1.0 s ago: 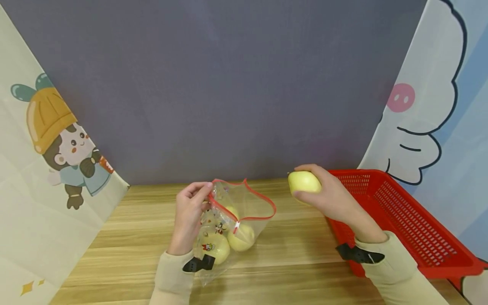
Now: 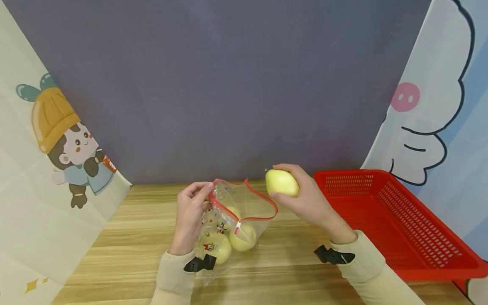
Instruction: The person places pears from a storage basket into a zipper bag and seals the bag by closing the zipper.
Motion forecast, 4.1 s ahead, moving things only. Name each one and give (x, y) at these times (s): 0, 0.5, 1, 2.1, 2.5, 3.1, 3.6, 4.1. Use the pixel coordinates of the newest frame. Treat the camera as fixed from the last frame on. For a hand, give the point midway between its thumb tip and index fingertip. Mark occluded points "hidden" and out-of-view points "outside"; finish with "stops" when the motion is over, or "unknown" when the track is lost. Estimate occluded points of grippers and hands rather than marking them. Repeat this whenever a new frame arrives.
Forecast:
yellow pear: (282, 184) (271, 186) (261, 190) (248, 200) (246, 202) (250, 210) (249, 214) (249, 214)
right hand: (275, 182) (264, 185) (254, 189) (239, 202) (237, 203) (238, 203) (247, 193) (250, 186)

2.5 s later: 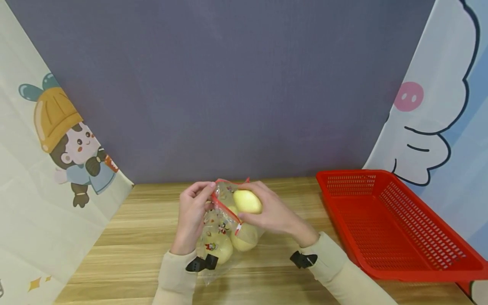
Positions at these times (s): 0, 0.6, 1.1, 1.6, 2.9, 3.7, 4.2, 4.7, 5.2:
yellow pear: (248, 202) (252, 210) (251, 215) stops
clear bag with red zipper: (231, 225) (231, 225) (232, 224) (232, 225) (232, 224) (233, 224) (233, 224) (235, 223) (242, 220)
left hand: (217, 186) (217, 185) (216, 185) (216, 185) (215, 185) (217, 185) (219, 185) (218, 192) (249, 231)
right hand: (239, 204) (240, 203) (248, 194) (252, 186) (250, 190) (248, 190) (248, 187) (249, 184) (252, 183)

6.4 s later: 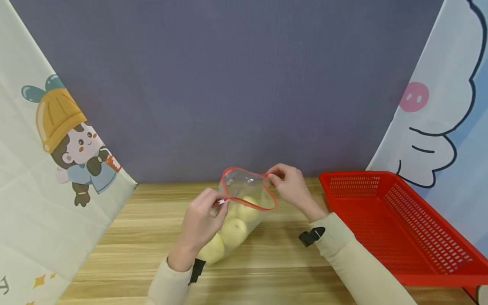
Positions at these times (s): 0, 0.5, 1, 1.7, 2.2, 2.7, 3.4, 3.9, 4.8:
yellow pear: (249, 209) (258, 209) (268, 213) (276, 213) (279, 214) (273, 217) stops
clear bag with red zipper: (240, 214) (242, 211) (246, 208) (253, 208) (255, 208) (254, 207) (255, 207) (254, 207) (253, 211)
left hand: (228, 203) (220, 192) (214, 186) (214, 177) (216, 175) (211, 174) (210, 177) stops
right hand: (269, 176) (279, 170) (292, 169) (305, 169) (305, 169) (304, 168) (300, 166) (285, 167) (239, 176)

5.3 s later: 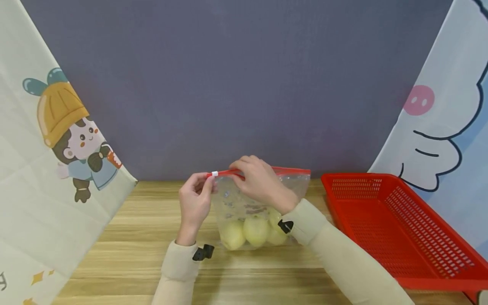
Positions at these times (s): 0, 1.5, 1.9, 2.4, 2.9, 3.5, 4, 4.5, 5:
right hand: (231, 174) (215, 178) (216, 178) (218, 178) (222, 178) (225, 178) (227, 178) (232, 177) (235, 177)

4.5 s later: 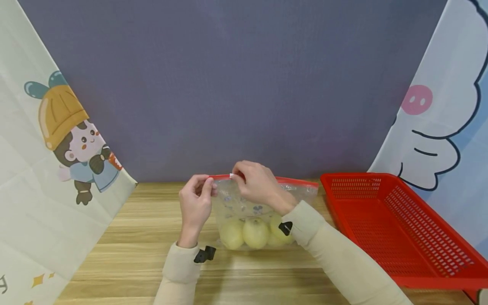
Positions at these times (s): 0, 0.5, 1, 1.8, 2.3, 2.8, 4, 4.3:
right hand: (232, 178) (235, 178) (240, 178) (235, 179) (238, 178) (242, 177) (248, 176) (251, 176)

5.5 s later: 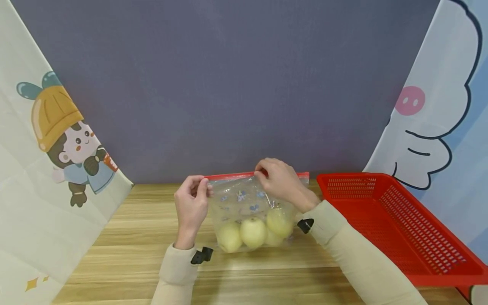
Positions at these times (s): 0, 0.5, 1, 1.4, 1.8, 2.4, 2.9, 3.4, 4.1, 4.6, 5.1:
right hand: (257, 175) (261, 174) (265, 174) (269, 174) (271, 173) (276, 173) (279, 173) (282, 173) (289, 172) (294, 172) (299, 172)

